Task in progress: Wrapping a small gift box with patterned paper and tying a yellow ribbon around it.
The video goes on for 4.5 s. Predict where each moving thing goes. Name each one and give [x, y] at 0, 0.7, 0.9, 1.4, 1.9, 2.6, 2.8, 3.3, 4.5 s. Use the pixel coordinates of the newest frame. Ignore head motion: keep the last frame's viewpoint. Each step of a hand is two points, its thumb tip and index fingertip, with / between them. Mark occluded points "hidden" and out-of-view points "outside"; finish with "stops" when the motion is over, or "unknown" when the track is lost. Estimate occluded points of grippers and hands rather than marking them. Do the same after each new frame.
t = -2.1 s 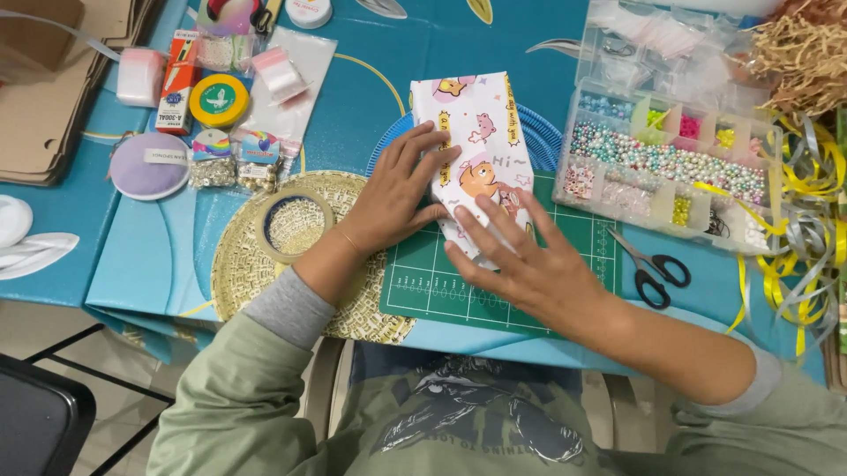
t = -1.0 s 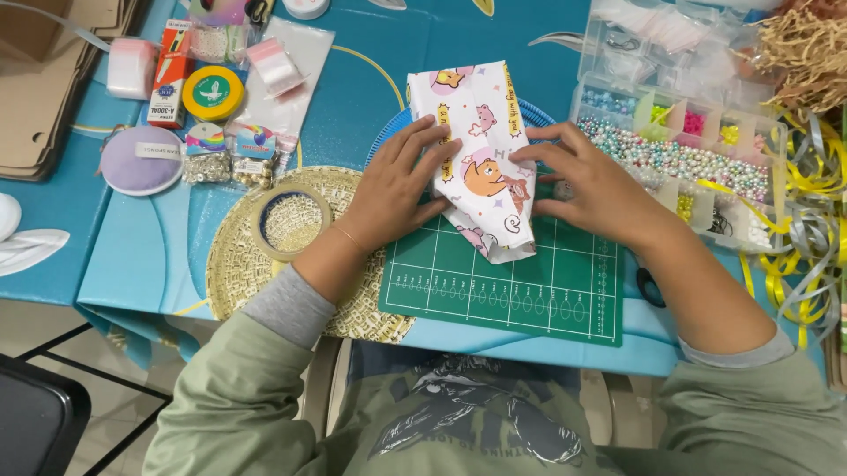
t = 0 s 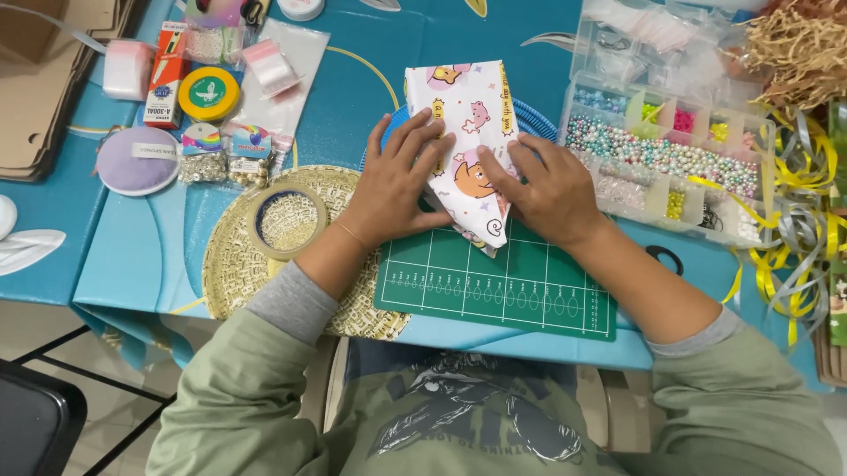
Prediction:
left hand: [470, 221]/[456, 141] [476, 292]/[472, 235] [476, 294]/[473, 237] [436, 188]/[450, 144] [430, 177]/[446, 142] [461, 184]/[469, 182] [466, 192]/[478, 185] [462, 199]/[483, 184] [490, 259]/[450, 189]
right hand: [492, 179]/[483, 152] [482, 207]/[466, 175] [480, 206]/[467, 175] [515, 191]/[499, 161] [519, 174]/[505, 160] [504, 202]/[506, 190] [495, 193]/[498, 182] [501, 197]/[487, 186] [504, 183]/[491, 178]

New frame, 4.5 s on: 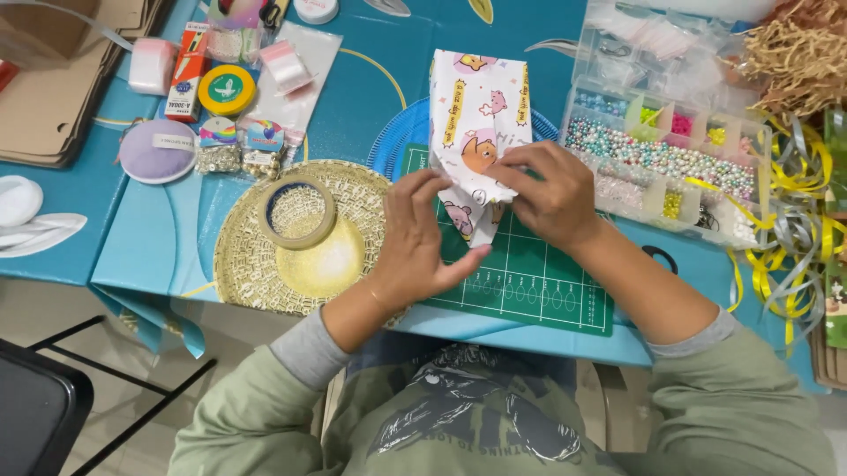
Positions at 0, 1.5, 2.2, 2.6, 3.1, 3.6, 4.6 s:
small box in patterned wrapping paper: [480, 140] [492, 195] [504, 190] [508, 223] [518, 209] [499, 214] [506, 174]
left hand: [489, 250]/[452, 181] [456, 247]/[432, 159] [459, 254]/[414, 161] [459, 264]/[427, 173] [469, 257]/[459, 207] [470, 253]/[497, 225] [494, 252]/[514, 208]
right hand: [505, 178]/[492, 173] [472, 164]/[448, 177] [603, 132]/[571, 157] [490, 141]/[500, 163] [619, 250]/[592, 211] [550, 276]/[538, 239] [571, 170]/[590, 148]

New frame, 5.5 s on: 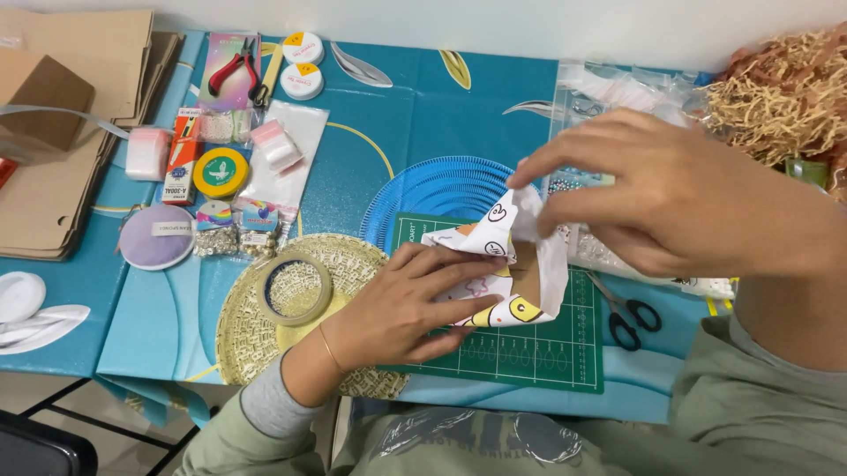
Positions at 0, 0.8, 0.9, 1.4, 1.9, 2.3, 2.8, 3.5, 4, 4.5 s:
small box in patterned wrapping paper: [498, 268] [489, 281] [489, 282] [481, 271] [487, 270] [481, 264] [483, 261] [483, 287] stops
left hand: [469, 329]/[493, 302] [469, 341]/[494, 291] [472, 340]/[496, 290] [474, 339]/[490, 293] [474, 331]/[495, 294] [466, 313]/[478, 316] [482, 285]/[500, 264] [494, 329]/[476, 304] [485, 290]/[462, 285] [473, 280]/[462, 257]
right hand: [588, 204]/[540, 229] [478, 236]/[491, 252] [473, 230]/[487, 249] [522, 252]/[475, 204] [503, 213]/[479, 187] [530, 336]/[511, 273] [501, 298]/[501, 272] [511, 316]/[502, 323] [517, 288]/[534, 283] [487, 248]/[483, 240]

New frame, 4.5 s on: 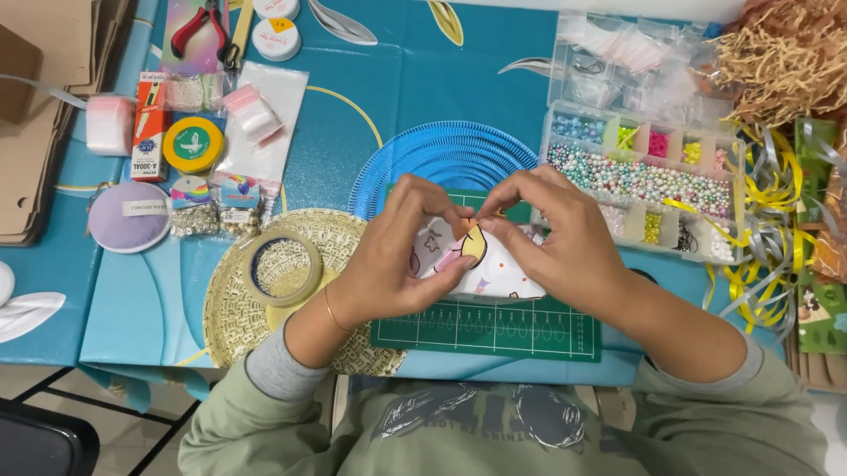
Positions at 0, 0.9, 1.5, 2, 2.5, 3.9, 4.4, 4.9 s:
small box in patterned wrapping paper: [476, 258] [474, 256] [446, 221] [444, 224] [445, 224] [455, 260] stops
left hand: [471, 256]/[459, 231] [453, 285]/[423, 204] [459, 311]/[455, 294] [485, 302]/[472, 290] [471, 290]/[468, 286] [480, 293]/[480, 283] stops
right hand: [485, 220]/[481, 212] [647, 270]/[549, 168] [492, 281]/[490, 283] [481, 289]/[493, 288] [479, 284]/[489, 287] [486, 390]/[486, 382] [484, 373]/[467, 365] [485, 394]/[483, 371]

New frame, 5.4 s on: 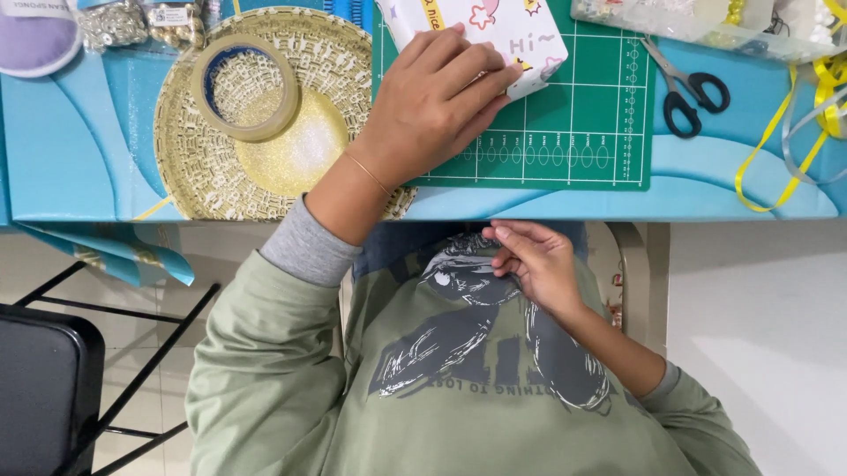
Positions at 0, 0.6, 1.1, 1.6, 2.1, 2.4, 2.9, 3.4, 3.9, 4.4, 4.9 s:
small box in patterned wrapping paper: [474, 32] [470, 28] [473, 34] [471, 44] [479, 47] [479, 47] [480, 47] [481, 51] [477, 50] [473, 42] [471, 40]
left hand: [512, 87]/[513, 72] [512, 85]/[511, 72] [513, 86]/[510, 75] [480, 252]/[478, 247] [487, 229]/[488, 242] [484, 226]/[493, 233] [481, 227]/[495, 232] [484, 138]/[506, 76] [503, 89]/[527, 52] [490, 169]/[524, 64] [510, 121]/[521, 69]
right hand: [499, 237]/[493, 222] [499, 231]/[493, 226] [553, 148]/[560, 93] [517, 101]/[495, 75] [513, 108]/[499, 75] [510, 109]/[500, 75] [510, 112]/[499, 77] [538, 90]/[521, 70] [496, 221]/[494, 210] [493, 217]/[493, 213] [499, 209]/[489, 206]

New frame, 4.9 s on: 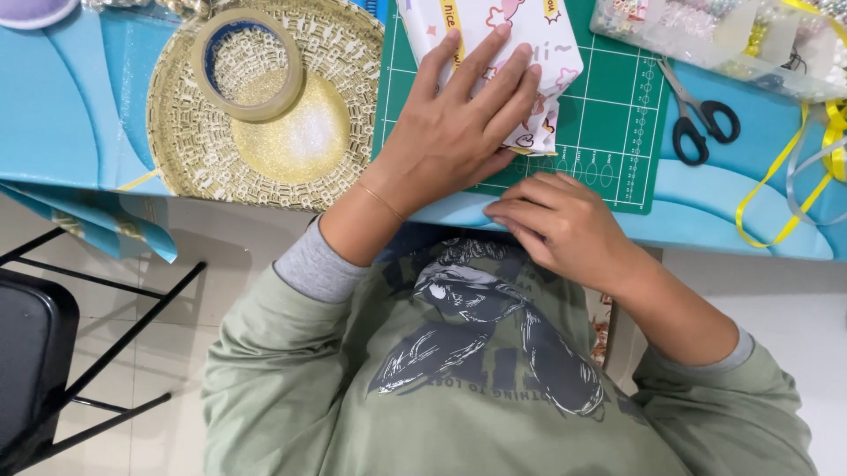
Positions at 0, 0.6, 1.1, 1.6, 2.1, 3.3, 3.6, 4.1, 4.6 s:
small piece of clear tape: hidden hidden hidden hidden hidden hidden [491, 223] [510, 232] [542, 200]
left hand: [518, 127]/[535, 75] [529, 113]/[529, 113] [528, 115]/[522, 113] [533, 120]/[513, 123] [532, 119]/[513, 123] [532, 122]/[515, 121] [548, 148]/[520, 119] [532, 134]/[520, 137] [557, 226]/[515, 199]
right hand: [498, 215]/[487, 212] [499, 204]/[503, 211] [514, 199]/[507, 219] [505, 205]/[508, 232] [495, 213]/[489, 214] [496, 211]/[508, 216] [506, 220]/[517, 227] [522, 225]/[535, 235] [555, 200]/[560, 200]

